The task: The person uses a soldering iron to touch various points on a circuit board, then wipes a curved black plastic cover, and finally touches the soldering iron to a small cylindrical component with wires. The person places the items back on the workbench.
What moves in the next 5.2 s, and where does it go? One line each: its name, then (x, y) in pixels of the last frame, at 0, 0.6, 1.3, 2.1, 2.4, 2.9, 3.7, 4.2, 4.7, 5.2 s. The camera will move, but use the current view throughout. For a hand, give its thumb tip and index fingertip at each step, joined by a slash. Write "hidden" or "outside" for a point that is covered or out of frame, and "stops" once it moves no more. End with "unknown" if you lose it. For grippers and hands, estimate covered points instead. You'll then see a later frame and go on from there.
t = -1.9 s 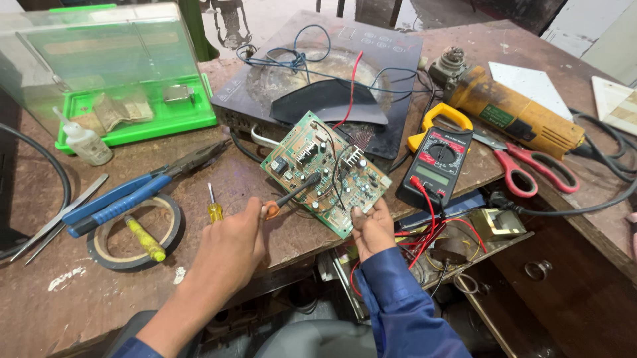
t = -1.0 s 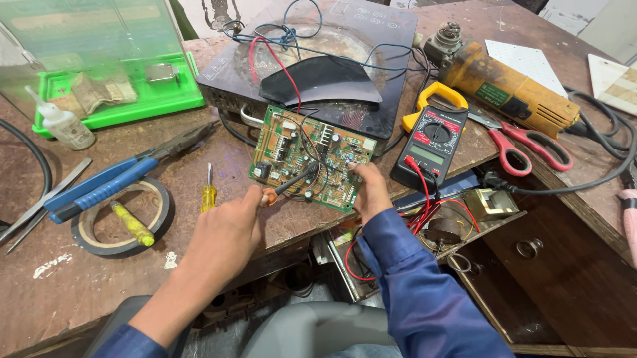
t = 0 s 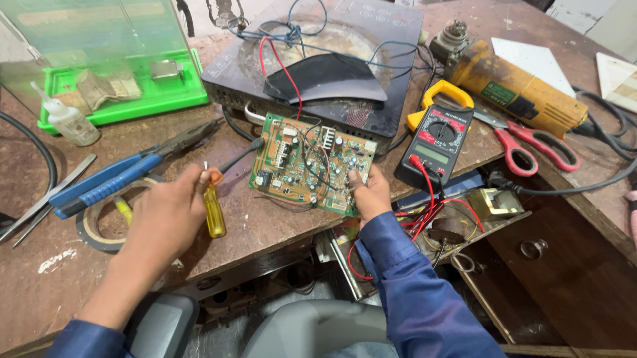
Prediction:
orange-handled black brush tool: (224, 169) (227, 167) (235, 174) (254, 157) (253, 159) (250, 159) (245, 149) (251, 195) (262, 190) (272, 212)
left hand: (207, 179)/(204, 180) (211, 180)/(206, 176) (221, 190)/(217, 186) (248, 173)/(245, 175) (247, 174)/(243, 180) (247, 175)/(238, 184) (238, 170)/(228, 177) (232, 224)/(230, 213) (235, 228)/(238, 200) (248, 228)/(256, 205)

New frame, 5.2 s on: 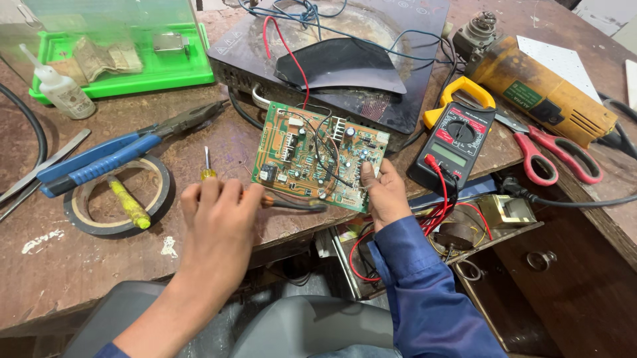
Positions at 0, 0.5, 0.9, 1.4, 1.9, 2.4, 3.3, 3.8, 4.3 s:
orange-handled black brush tool: (274, 202) (261, 187) (258, 189) (257, 188) (249, 188) (242, 180) (208, 150) (241, 156) (247, 163)
left hand: (248, 217)/(257, 194) (232, 200)/(243, 185) (222, 212)/(237, 189) (230, 210)/(235, 195) (224, 209)/(226, 191) (216, 207)/(216, 189) (215, 172)/(195, 160) (232, 196)/(230, 157) (251, 189)/(242, 178)

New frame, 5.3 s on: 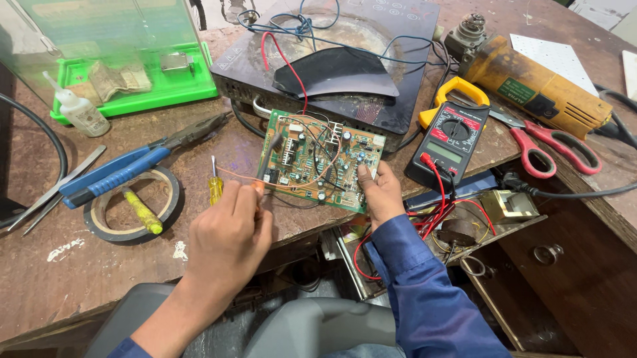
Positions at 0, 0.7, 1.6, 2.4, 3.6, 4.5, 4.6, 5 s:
orange-handled black brush tool: (261, 177) (265, 184) (270, 184) (265, 185) (268, 215) (238, 194) (195, 173) outside
left hand: (264, 210)/(256, 198) (266, 214)/(260, 205) (269, 219)/(268, 200) (269, 212)/(261, 213) (271, 246)/(274, 242) (245, 218)/(234, 194) (209, 206)/(194, 157) (38, 168)/outside

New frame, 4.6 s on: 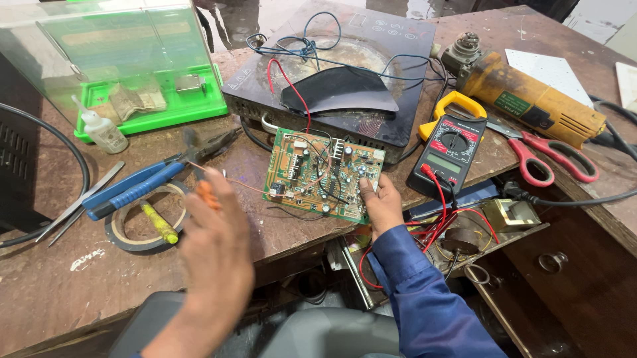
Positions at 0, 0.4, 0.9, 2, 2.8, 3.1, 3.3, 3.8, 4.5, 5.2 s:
orange-handled black brush tool: (205, 187) (7, 119) (306, 217) (320, 220) (237, 174) (194, 164) (130, 177) (158, 190) (171, 188) (256, 167)
left hand: (217, 219)/(204, 171) (61, 183)/(24, 136) (301, 246)/(294, 215) (277, 249)/(311, 214) (235, 194)/(229, 184) (200, 190)/(184, 177) (140, 206)/(126, 202) (158, 231)/(147, 200) (159, 215)/(155, 194) (288, 187)/(265, 179)
right hand: (362, 181)/(360, 173) (359, 181)/(357, 173) (358, 182)/(356, 173) (361, 182)/(357, 176) (361, 182)/(356, 175) (364, 181)/(360, 174) (365, 181)/(362, 172) (376, 179)/(374, 172) (372, 176)/(371, 170) (374, 181)/(369, 176)

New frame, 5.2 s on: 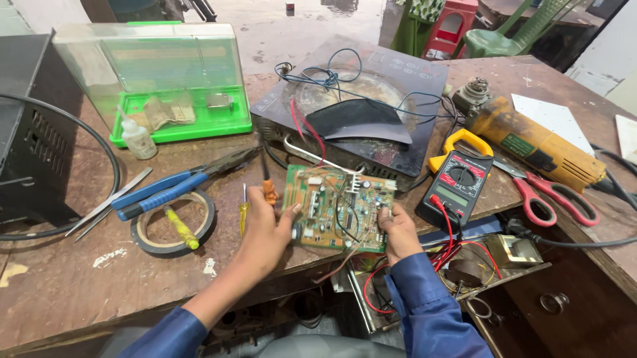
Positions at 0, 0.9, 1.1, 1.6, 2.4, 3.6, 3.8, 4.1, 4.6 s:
green circuit board with wires: (336, 209) (233, 196) stops
orange-handled black brush tool: (268, 184) (157, 166) (170, 168) (225, 121) (326, 109) (232, 129) (253, 133) (273, 161) (310, 227)
curved black plastic cover: (357, 121) (357, 121) (357, 121) (357, 121) (362, 125) (316, 195) (332, 196) (329, 204) (333, 207)
left hand: (296, 206)/(274, 196) (181, 179)/(166, 179) (184, 185)/(165, 187) (239, 144)/(219, 144) (311, 133)/(314, 117) (254, 148)/(241, 147) (267, 154)/(257, 148) (270, 189)/(262, 170) (289, 261)/(303, 220)
right hand: (379, 207)/(374, 201) (393, 203)/(382, 202) (392, 203)/(380, 202) (389, 203)/(378, 203) (384, 213)/(367, 206) (332, 213)/(324, 210) (358, 208)/(353, 204) (352, 217)/(354, 210) (358, 219)/(359, 205)

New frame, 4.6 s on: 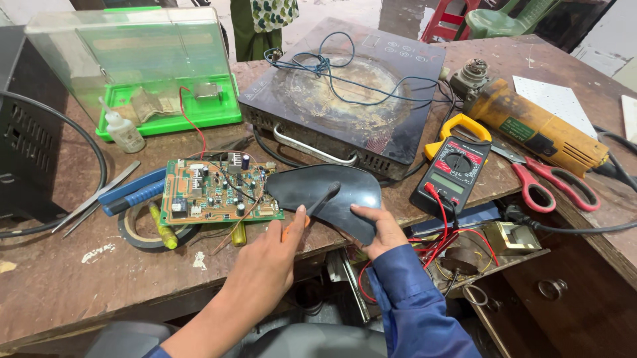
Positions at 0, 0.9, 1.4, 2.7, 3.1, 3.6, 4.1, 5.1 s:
orange-handled black brush tool: (307, 217) (323, 226) (288, 200) (295, 218) (306, 215) (328, 233) (313, 208) (322, 204)
left hand: (287, 251)/(300, 210) (293, 250)/(313, 218) (281, 236)/(286, 201) (279, 239)/(294, 201) (295, 240)/(300, 207) (321, 260)/(323, 226) (295, 219)/(309, 197) (302, 210)/(317, 194)
right hand: (356, 208)/(358, 194) (365, 194)/(360, 195) (364, 193)/(361, 194) (365, 193)/(359, 196) (374, 196)/(358, 196) (368, 204)/(360, 187) stops

